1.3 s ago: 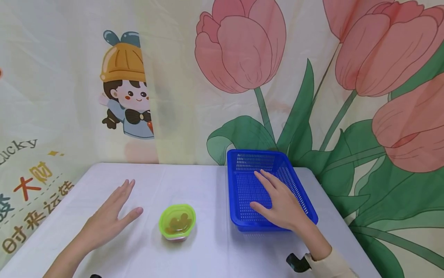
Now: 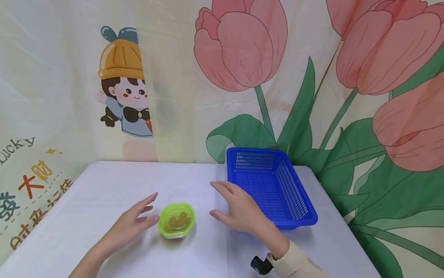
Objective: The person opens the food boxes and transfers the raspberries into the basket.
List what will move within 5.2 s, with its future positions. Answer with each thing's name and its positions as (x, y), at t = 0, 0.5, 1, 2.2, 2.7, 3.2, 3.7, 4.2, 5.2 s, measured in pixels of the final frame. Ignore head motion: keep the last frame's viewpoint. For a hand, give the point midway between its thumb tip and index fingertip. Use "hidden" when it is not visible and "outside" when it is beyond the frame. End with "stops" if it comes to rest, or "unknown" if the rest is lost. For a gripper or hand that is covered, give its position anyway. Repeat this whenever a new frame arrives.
left hand: (149, 202) (151, 205) (152, 209) (156, 215) (158, 216) stops
right hand: (200, 196) (187, 201) (181, 211) (176, 226) stops

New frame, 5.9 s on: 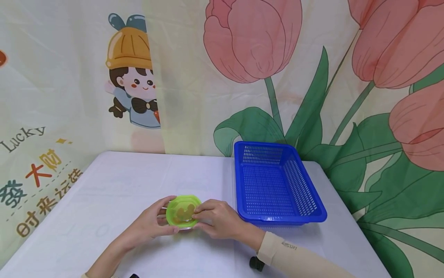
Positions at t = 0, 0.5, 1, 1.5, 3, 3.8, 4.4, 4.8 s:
green plastic lid: (184, 212) (184, 211) (184, 211) (184, 211) (182, 200) (196, 186) (198, 172) (198, 173)
right hand: (183, 221) (184, 221) (184, 222) (185, 220) (184, 211) (196, 183) (200, 169) (198, 171)

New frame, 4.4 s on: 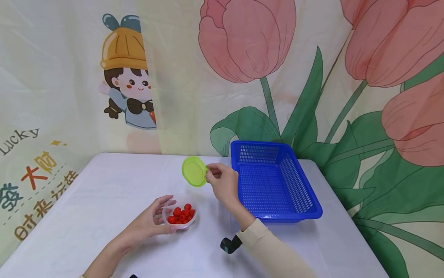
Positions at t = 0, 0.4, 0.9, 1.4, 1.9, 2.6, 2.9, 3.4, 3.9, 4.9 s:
green plastic lid: (195, 171) (194, 173) (196, 178) (197, 183) stops
right hand: (197, 169) (195, 171) (196, 176) (197, 179) (198, 184) (199, 185) (196, 184) (186, 181) (181, 190) (171, 200)

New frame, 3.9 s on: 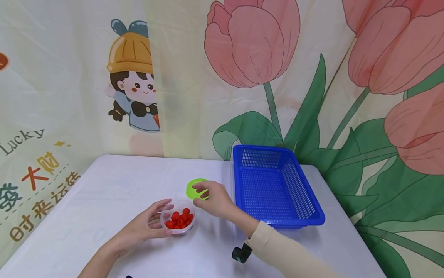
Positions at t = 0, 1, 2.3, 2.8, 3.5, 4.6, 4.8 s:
right hand: (183, 193) (173, 203) (167, 214) (166, 216) (164, 216) (168, 213) (171, 210)

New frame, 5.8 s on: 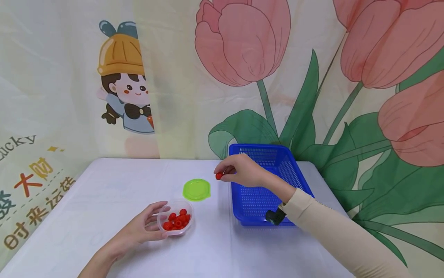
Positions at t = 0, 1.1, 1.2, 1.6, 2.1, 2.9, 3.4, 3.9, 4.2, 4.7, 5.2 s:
red raspberry: (219, 176) (243, 164) (244, 166) (244, 172) (243, 178) (243, 184) stops
right hand: (207, 176) (231, 165) (231, 166) (232, 172) (231, 178) (232, 183) (231, 184) (234, 181) (233, 175) (224, 171) (210, 178)

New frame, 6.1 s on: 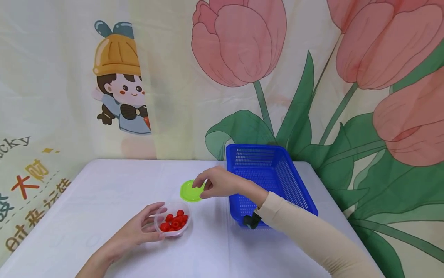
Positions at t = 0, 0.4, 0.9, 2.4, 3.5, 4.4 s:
right hand: (186, 192) (180, 197) (172, 206) (166, 217) stops

